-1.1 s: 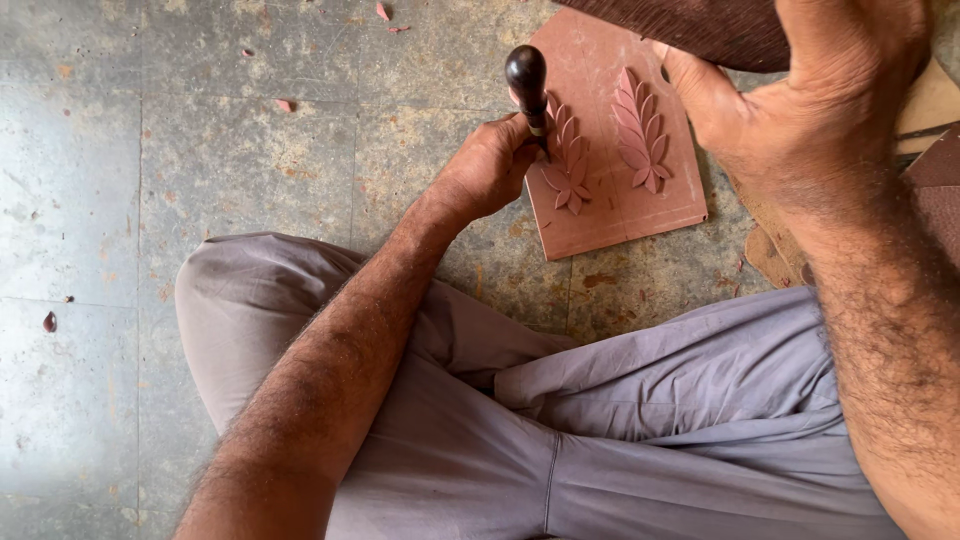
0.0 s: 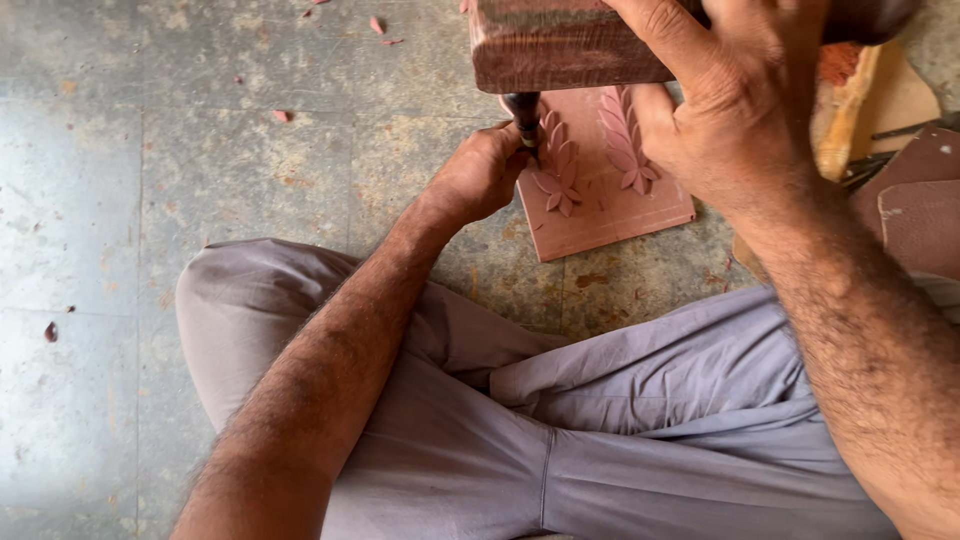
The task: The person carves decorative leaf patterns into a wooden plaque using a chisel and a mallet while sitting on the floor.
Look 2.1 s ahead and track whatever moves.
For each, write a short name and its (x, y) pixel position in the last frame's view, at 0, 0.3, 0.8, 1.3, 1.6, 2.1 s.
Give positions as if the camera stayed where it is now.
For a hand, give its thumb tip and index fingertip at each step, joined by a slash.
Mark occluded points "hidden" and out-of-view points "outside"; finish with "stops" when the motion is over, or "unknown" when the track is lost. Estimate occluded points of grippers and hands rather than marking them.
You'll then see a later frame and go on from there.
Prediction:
dark-handled chisel: (526, 120) (527, 112) (527, 106) (526, 90) (425, 55) (424, 89)
wooden mallet: (660, 39) (690, 29) (687, 34) (748, 25) (708, 71) (659, 113)
reddish plaque with carved leaves: (598, 145) (598, 145) (598, 145) (598, 145) (598, 145) (573, 149)
left hand: (528, 158)/(539, 148) (529, 156)/(536, 149) (528, 157)/(536, 147) (518, 151)/(528, 147) (469, 126)/(470, 110) (474, 142)/(473, 129)
right hand: (667, 69)/outside (682, 59)/outside (662, 65)/outside (692, 58)/outside (680, 80)/(714, 39) (638, 117)/(658, 98)

